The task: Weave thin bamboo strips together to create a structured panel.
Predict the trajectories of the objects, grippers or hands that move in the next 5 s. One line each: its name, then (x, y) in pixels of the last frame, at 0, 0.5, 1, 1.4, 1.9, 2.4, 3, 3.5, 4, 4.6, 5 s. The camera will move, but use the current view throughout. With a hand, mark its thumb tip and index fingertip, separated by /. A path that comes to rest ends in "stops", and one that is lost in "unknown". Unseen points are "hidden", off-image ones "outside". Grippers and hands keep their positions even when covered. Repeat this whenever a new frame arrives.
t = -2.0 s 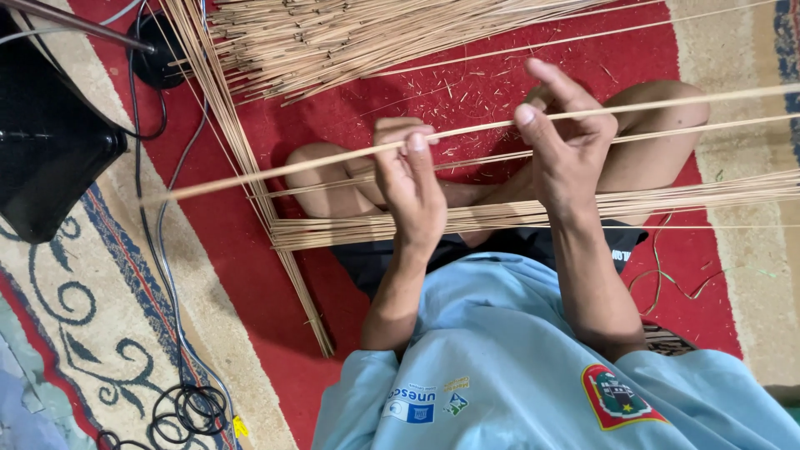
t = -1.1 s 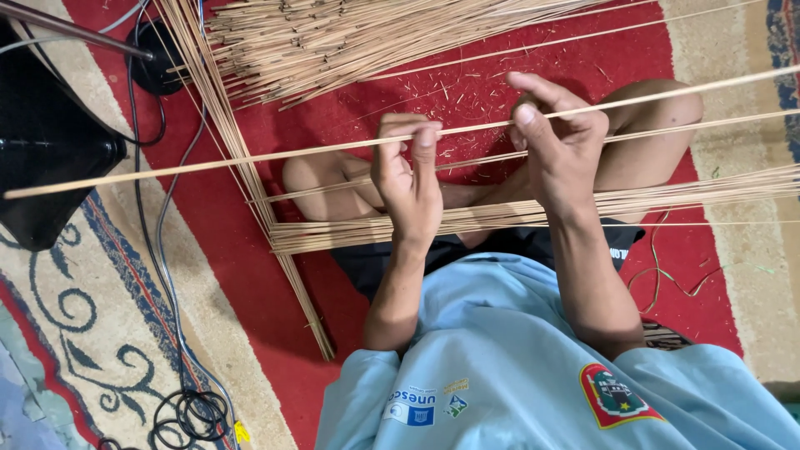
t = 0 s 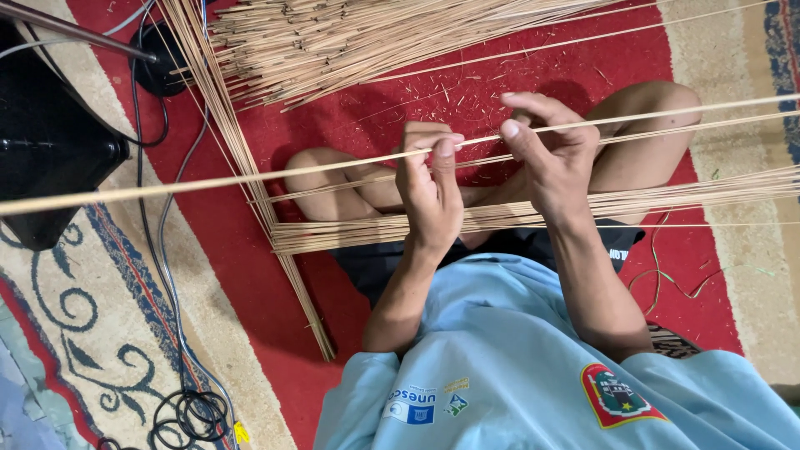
long thin bamboo strip: (456, 145) (453, 137) (452, 136) (446, 131) (453, 137) (462, 135) (456, 133) (456, 132) (458, 131) (452, 131) (449, 129)
left hand: (444, 141)/(457, 141) (435, 132)/(451, 130) (452, 135)/(433, 101) (401, 141)/(412, 106) (421, 134)/(445, 135) (426, 133)/(453, 138) (425, 139)/(449, 131) (422, 138)/(446, 132) (438, 135)/(462, 122) (431, 137)/(455, 123) (425, 135)/(449, 124)
right hand: (503, 123)/(508, 96) (515, 116)/(514, 98) (532, 113)/(532, 84) (550, 102)/(551, 82) (505, 131)/(502, 132) (503, 127)/(503, 135) (539, 107)/(505, 115) (517, 122)/(503, 119) (522, 107)/(503, 118) (498, 123)/(486, 135) (485, 120)/(486, 144)

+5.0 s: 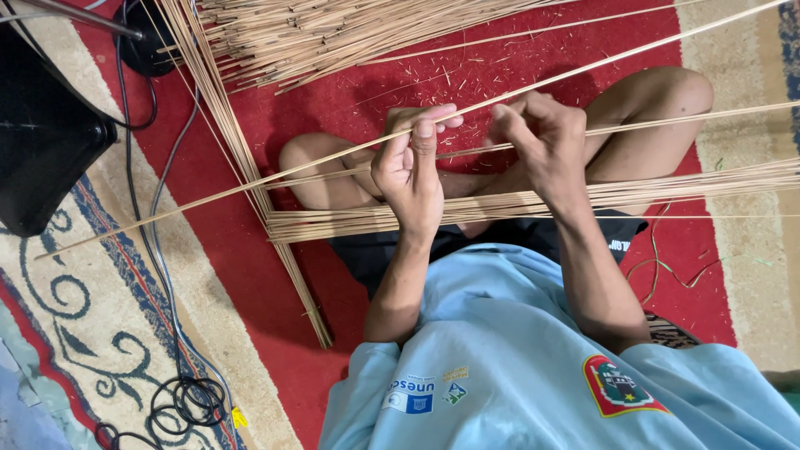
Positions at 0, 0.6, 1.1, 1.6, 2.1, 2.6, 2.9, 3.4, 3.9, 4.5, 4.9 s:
long thin bamboo strip: (452, 114) (453, 131) (449, 125) (446, 113) (441, 109) (449, 121) (449, 124) (448, 128) (457, 119) stops
left hand: (428, 121)/(453, 109) (460, 125)/(479, 111) (439, 125)/(463, 113) (374, 129)/(397, 119) (421, 134)/(398, 96) (419, 129)/(438, 121) (424, 127)/(440, 119) (444, 131)/(457, 116) (425, 126)/(437, 122) (434, 123)/(447, 119) (403, 129)/(429, 127)
right hand: (489, 105)/(490, 131) (533, 91)/(509, 110) (476, 144)/(491, 117) (562, 86)/(547, 92) (602, 77)/(582, 83) (546, 98)/(529, 113) (488, 124)/(486, 109) (478, 125)/(471, 143) (542, 92)/(540, 69) (534, 100)/(508, 107) (502, 129)/(493, 144)

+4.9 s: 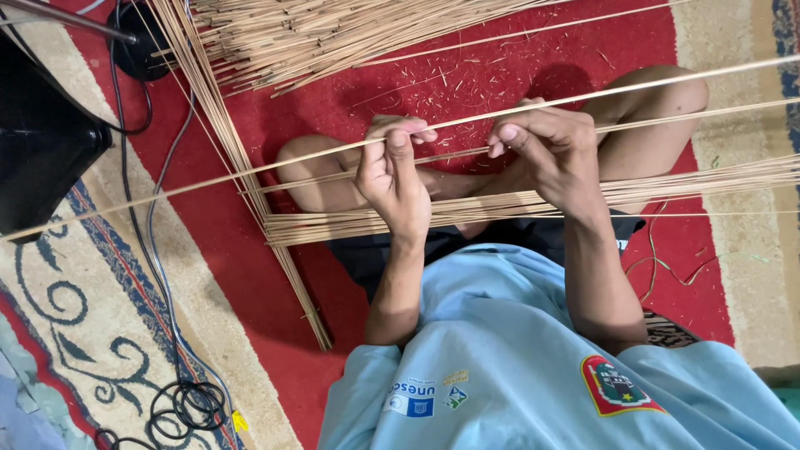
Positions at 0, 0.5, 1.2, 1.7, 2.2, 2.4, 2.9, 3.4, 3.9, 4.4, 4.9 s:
left hand: (398, 131)/(424, 129) (405, 135)/(429, 138) (446, 124)/(461, 121) (423, 121)/(446, 114) (454, 126)/(470, 118) (431, 120)/(455, 116) (437, 124)/(458, 120) (450, 125)/(468, 114) (432, 125)/(454, 113) (429, 124)/(452, 115) (429, 130)/(449, 119)
right hand: (497, 130)/(488, 145) (503, 122)/(496, 126) (468, 137)/(464, 144) (533, 97)/(515, 85) (509, 116)/(500, 94) (496, 120)/(489, 122) (506, 114)/(495, 111) (488, 113)/(484, 121) (525, 117)/(499, 141) (534, 106)/(522, 124) (491, 116)/(492, 119)

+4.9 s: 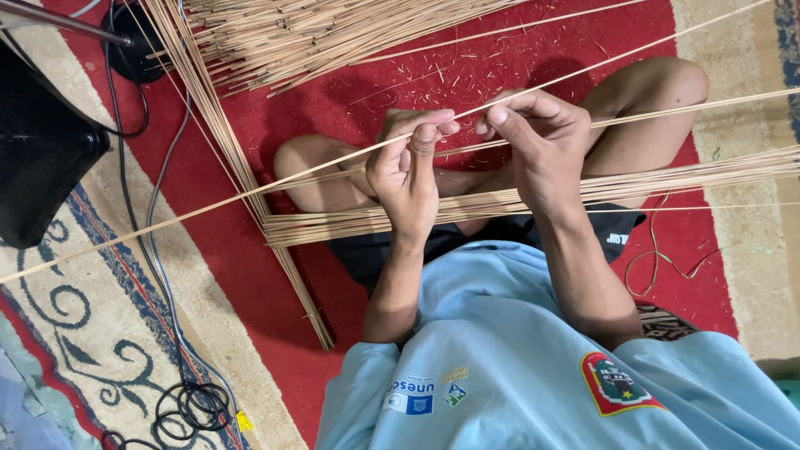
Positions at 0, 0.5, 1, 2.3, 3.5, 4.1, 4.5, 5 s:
long thin bamboo strip: (444, 120) (443, 124) (444, 121) (432, 126) (385, 159) (311, 161) (349, 154) (468, 90)
left hand: (425, 125)/(445, 114) (428, 126)/(449, 117) (421, 125)/(441, 116) (441, 122)/(459, 121) (463, 129)/(479, 118) (437, 123)/(452, 118) (454, 131)/(469, 128) (322, 128)/(343, 120)
right hand: (488, 111)/(489, 113) (492, 106)/(499, 114) (519, 93)/(521, 99) (503, 91)/(493, 82) (544, 90)/(523, 124) (547, 104)/(539, 81) (525, 118)/(520, 114) (746, 28)/(729, 39)

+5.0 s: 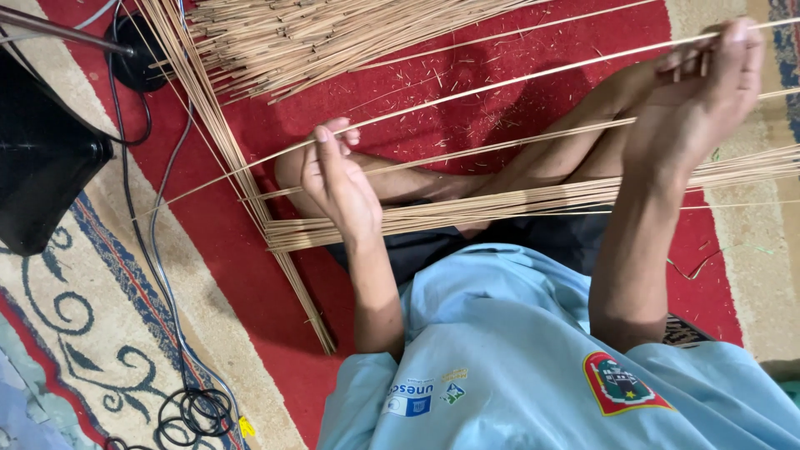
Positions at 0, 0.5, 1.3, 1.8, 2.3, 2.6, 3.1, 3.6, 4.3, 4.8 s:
long thin bamboo strip: (462, 94) (453, 124) (518, 86) (594, 70) (596, 89) (598, 99) (536, 100) (484, 133) (496, 137) (500, 141)
small bunch of bamboo strips: (525, 140) (525, 140) (525, 140) (525, 140) (525, 140) (525, 140) (525, 140) (525, 140) (488, 141) (485, 145)
left hand: (319, 133)/(340, 125) (443, 125)/(464, 119) (362, 122)/(386, 116) (424, 124)/(443, 111) (385, 125)/(407, 117) (319, 136)/(332, 130) (324, 152)/(329, 145) (375, 169)/(382, 156) (393, 161)/(396, 155) (391, 169)/(392, 159)
right hand: (736, 29)/(720, 40) (525, 101)/(513, 103) (678, 43)/(650, 47) (546, 76)/(530, 87) (496, 128)/(504, 89) (516, 115)/(511, 95) (541, 105)/(538, 92) (526, 127)/(525, 120) (503, 140)/(502, 131) (504, 147)/(506, 132)

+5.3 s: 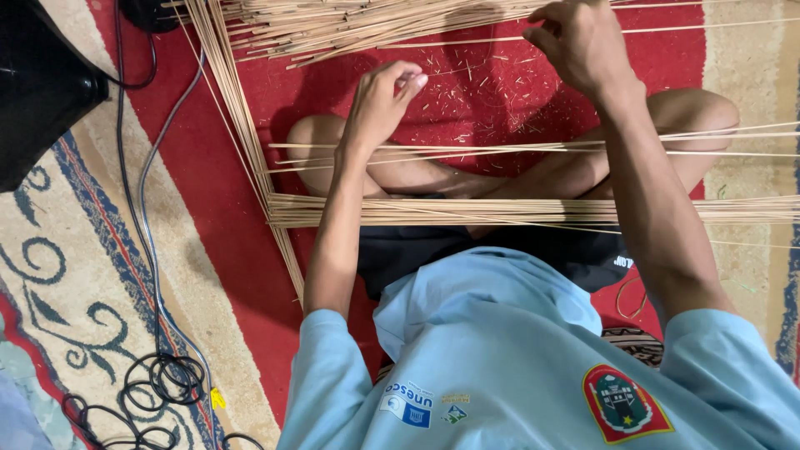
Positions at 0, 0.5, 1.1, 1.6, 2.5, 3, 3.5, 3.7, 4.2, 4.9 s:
thin bamboo strip with dark tip: hidden hidden outside (594, 20) (613, 45) (608, 37) (611, 40) (615, 41) (612, 42) (609, 44)
left hand: (422, 81)/(420, 71) (423, 42)/(413, 34) (361, 2)/outside (388, 62)/(410, 49) (426, 76)/(439, 54) (417, 75)/(430, 68) (419, 75)/(428, 65) (418, 79)/(433, 81) (419, 99)/(418, 73) (428, 90)/(440, 91)
right hand: (525, 31)/(534, 20) outside outside (549, 24)/(526, 33) (581, 47)/(553, 49) (597, 37)/(571, 45) (604, 44)/(573, 43) (599, 46)/(573, 51) (594, 52)/(572, 53) (592, 52)/(567, 51)

